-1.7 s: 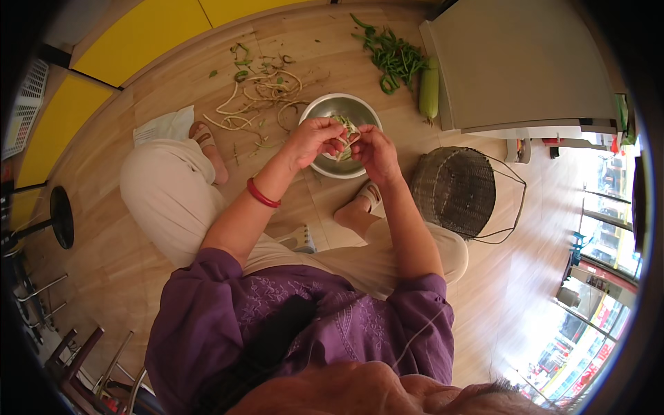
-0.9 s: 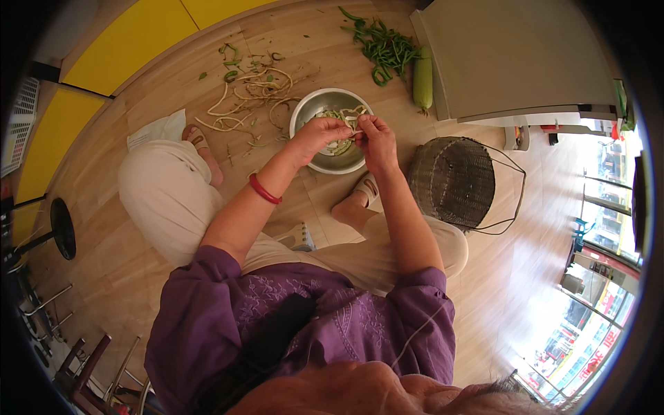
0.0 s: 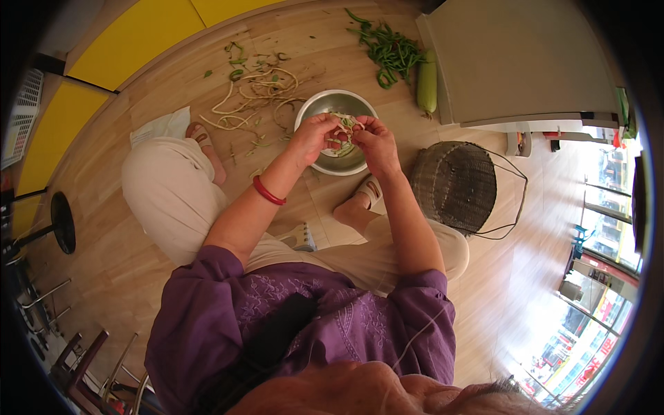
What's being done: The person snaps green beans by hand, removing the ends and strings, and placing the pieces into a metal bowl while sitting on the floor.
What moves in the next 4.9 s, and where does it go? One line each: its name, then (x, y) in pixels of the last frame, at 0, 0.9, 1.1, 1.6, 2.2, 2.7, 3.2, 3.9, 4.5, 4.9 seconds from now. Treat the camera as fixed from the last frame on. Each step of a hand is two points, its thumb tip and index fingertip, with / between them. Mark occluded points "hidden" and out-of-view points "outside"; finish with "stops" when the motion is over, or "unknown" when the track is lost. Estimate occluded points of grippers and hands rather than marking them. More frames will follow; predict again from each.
pale long bean pod: (348, 124) (348, 129) (349, 124) (324, 54) (286, 48) (265, 115) (253, 167) (254, 214) stops
pale long bean pod: (224, 99) (224, 99) (224, 99) (224, 99) (222, 104) (224, 110) (246, 96) (287, 117) (311, 137) (313, 144)
left hand: (337, 119)/(341, 123) (344, 133)/(346, 135) (332, 136)/(333, 136) (320, 134)/(320, 131) (220, 115)/(215, 112) (225, 119)/(221, 120) (244, 104)/(239, 103) (289, 132)/(288, 124) (310, 137)/(313, 135) (313, 145)/(315, 138)
right hand: (355, 132)/(358, 120) (356, 134)/(360, 122) (359, 130)/(360, 121) (357, 65)/(357, 59) (320, 64)/(318, 59) (287, 191)/(280, 195) (268, 163)/(269, 166) (303, 107)/(300, 103) (324, 130)/(323, 130) (325, 137)/(322, 139)

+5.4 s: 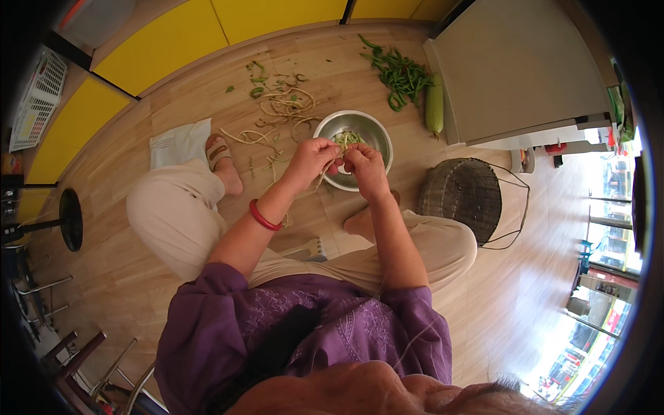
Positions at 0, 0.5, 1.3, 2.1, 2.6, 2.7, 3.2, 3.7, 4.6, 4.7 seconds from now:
pale long bean pod: (331, 165) (346, 155) (362, 154) (366, 152) (364, 138) (357, 129) (346, 134) (358, 129) (347, 139) (353, 133)
left hand: (338, 148)/(342, 151) (347, 140)/(349, 146) (356, 146)/(357, 151) (359, 151)/(359, 159) (354, 143)/(357, 148) (349, 138)/(353, 143) (335, 127)/(340, 128) (352, 132)/(357, 134) (330, 125)/(337, 127) (337, 127)/(344, 131)
right hand: (348, 151)/(344, 155) (366, 156)/(363, 159) (365, 142)/(360, 144) (376, 137)/(371, 137) (367, 150)/(368, 136) (366, 154)/(365, 141) (361, 160)/(354, 162) (358, 151)/(352, 159) (377, 155)/(376, 156) (378, 154)/(377, 154)

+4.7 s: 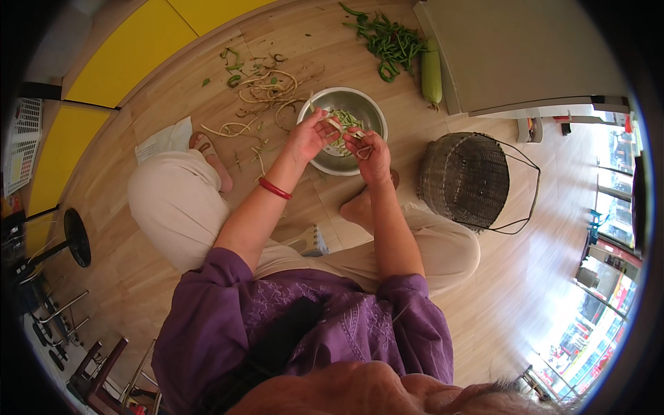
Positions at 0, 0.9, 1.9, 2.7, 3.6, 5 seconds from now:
pale long bean pod: (331, 122) (330, 112) (322, 121) (296, 110) (331, 124) (311, 182)
left hand: (318, 111)/(327, 114) (327, 118)/(329, 115) (313, 112)/(320, 115) (278, 102)/(285, 104) (322, 115)/(328, 118) (306, 188)/(308, 185)
right hand: (366, 137)/(365, 138) (356, 142)/(350, 142) (343, 142)/(341, 141) (372, 137)/(370, 139) (346, 130)/(339, 134) (321, 183)/(325, 181)

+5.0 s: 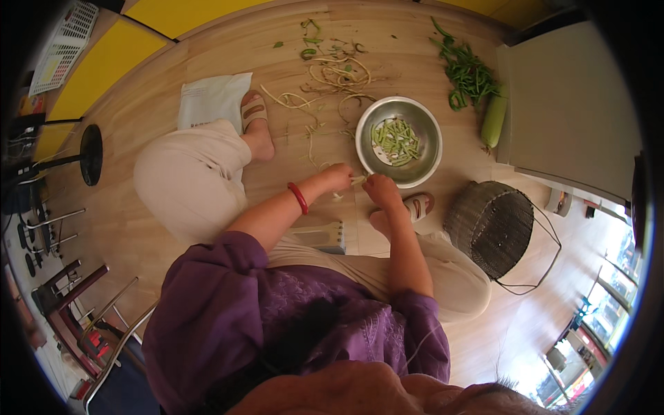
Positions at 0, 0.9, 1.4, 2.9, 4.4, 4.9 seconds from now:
pale long bean pod: (356, 181) (320, 201) stops
pale long bean pod: (283, 104) (283, 104) (283, 104) (354, 144) (367, 165) (381, 165)
left hand: (347, 184)/(350, 182) (290, 118)/(290, 119) (379, 145)/(381, 143) (357, 136)/(359, 133) (374, 152)/(372, 156) (381, 141)/(382, 147)
right hand: (365, 184)/(369, 183) (351, 189)/(353, 184) (352, 188)/(354, 183) (353, 154)/(351, 140) (377, 159)/(372, 164) (395, 155)/(390, 155)

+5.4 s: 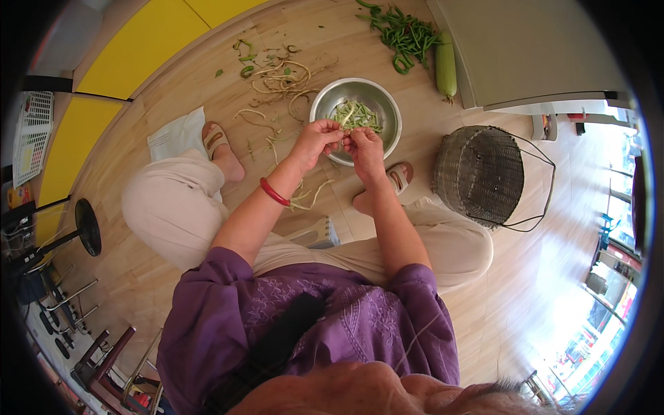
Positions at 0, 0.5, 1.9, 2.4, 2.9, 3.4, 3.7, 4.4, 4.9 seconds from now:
pale long bean pod: (343, 129) (338, 147) (345, 146) (336, 147) (308, 177) stops
thin pale bean pod: (251, 111) (251, 111) (251, 111) (251, 111) (248, 110) (259, 106) (309, 102) (326, 111) (321, 125)
left hand: (341, 130)/(342, 130) (338, 132)/(338, 127) (346, 132)/(346, 129) (315, 143)/(316, 140) (262, 118)/(264, 124) (264, 112)/(265, 113) (310, 119)/(310, 117) (322, 136)/(322, 135) (323, 132)/(324, 138)
right hand: (354, 130)/(352, 132) (354, 127)/(349, 133) (354, 132)/(351, 136) (333, 146)/(331, 152) (314, 172)/(315, 168) (314, 157)/(313, 157) (326, 124)/(323, 124) (330, 133)/(328, 136) (333, 135)/(329, 140)

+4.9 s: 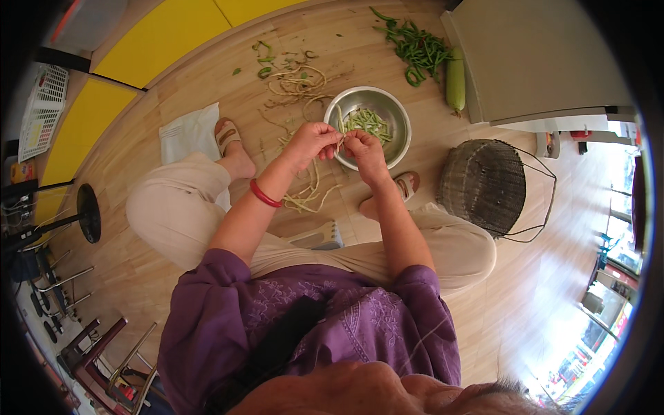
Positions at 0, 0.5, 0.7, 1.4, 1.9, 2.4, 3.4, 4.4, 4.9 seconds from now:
thin pale bean pod: (340, 124) (357, 135) (360, 133) (368, 131) (374, 126) (376, 127) stops
left hand: (339, 134)/(339, 140) (334, 122)/(341, 123) (341, 121)/(349, 122) (362, 136)/(362, 132) (365, 122)/(368, 126) (356, 122)/(358, 125) (362, 128)/(364, 127) (364, 132)/(370, 129) (357, 133)/(364, 129)
right hand: (348, 138)/(344, 143) (366, 134)/(364, 135) (367, 133)/(364, 134) (370, 133)/(367, 134) (376, 136)/(375, 136) (387, 139)/(386, 135) (393, 137)/(390, 133) (392, 132)/(388, 132) (390, 134)/(383, 133)

